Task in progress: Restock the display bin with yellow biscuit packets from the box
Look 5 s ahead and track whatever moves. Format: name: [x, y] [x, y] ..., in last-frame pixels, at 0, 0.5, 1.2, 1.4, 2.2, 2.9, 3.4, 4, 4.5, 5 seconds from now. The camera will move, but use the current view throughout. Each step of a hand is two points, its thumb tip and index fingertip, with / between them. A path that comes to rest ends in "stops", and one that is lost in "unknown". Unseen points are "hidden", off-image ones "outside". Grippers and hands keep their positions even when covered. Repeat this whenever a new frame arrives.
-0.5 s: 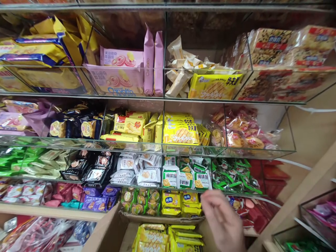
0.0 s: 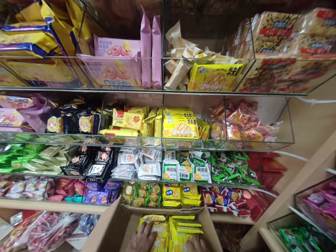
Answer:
yellow biscuit packet: hidden [186, 240] [200, 140] [183, 127] [182, 127] [181, 127] [181, 127] [183, 127] [190, 113] [191, 106]
left hand: outside/[156, 233] [174, 240]/[174, 228] [162, 155]/[161, 142] [169, 133]/[171, 116] [170, 133]/[172, 120] [177, 146]/[177, 126] [179, 147]/[174, 125] [174, 150]/[171, 129] [169, 159]/[167, 138] [174, 158]/[174, 136]

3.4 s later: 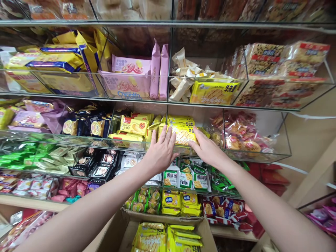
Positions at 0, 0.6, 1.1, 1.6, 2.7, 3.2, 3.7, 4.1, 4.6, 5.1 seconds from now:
yellow biscuit packet: [183, 134] [184, 134] [192, 122] [192, 115] [184, 118] [180, 117] [201, 116] [224, 122] [210, 136] [214, 126]
left hand: [180, 153]/[177, 132] [176, 155]/[173, 135] [170, 164]/[170, 144] [176, 163]/[176, 143] [178, 164]/[176, 143] [176, 164]/[175, 142] [175, 163]/[175, 142] stops
right hand: [189, 140]/[192, 126] [195, 139]/[200, 125] [200, 126]/[206, 118] [201, 119]/[206, 117] [194, 116]/[200, 115] [185, 120]/[189, 116] [213, 120]/[221, 117] [239, 121]/[243, 118] [218, 128]/[213, 126] [221, 121]/[219, 119]

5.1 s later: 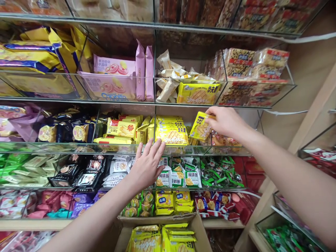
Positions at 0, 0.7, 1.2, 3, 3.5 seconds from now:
yellow biscuit packet: [201, 127] [197, 126] [206, 121] [209, 120] [224, 119]
left hand: [164, 164]/[165, 144] [196, 122]/[190, 116] [208, 113]/[210, 107] [197, 116]/[196, 111] [193, 132]/[191, 123]
right hand: [207, 121]/[205, 119] [216, 147]/[216, 145] [239, 199]/[235, 199] [223, 214]/[218, 214] [222, 124]/[228, 120]

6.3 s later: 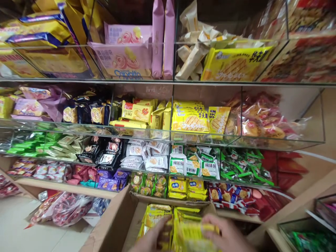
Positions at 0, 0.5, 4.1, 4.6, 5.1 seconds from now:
yellow biscuit packet: [195, 236] [194, 201] hidden [195, 220] [194, 200]
left hand: outside/[175, 218] [183, 192]/[185, 188] unknown
right hand: [199, 227]/[200, 229] [215, 207]/[209, 197] unknown

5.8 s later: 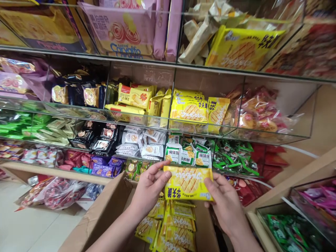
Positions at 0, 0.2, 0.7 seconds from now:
yellow biscuit packet: [188, 183] [193, 184] [192, 175]
left hand: [170, 173]/[171, 165] [180, 188]/[176, 171] [191, 177]/[188, 151]
right hand: [207, 177]/[206, 177] [208, 180]/[207, 181] [203, 175]/[203, 150]

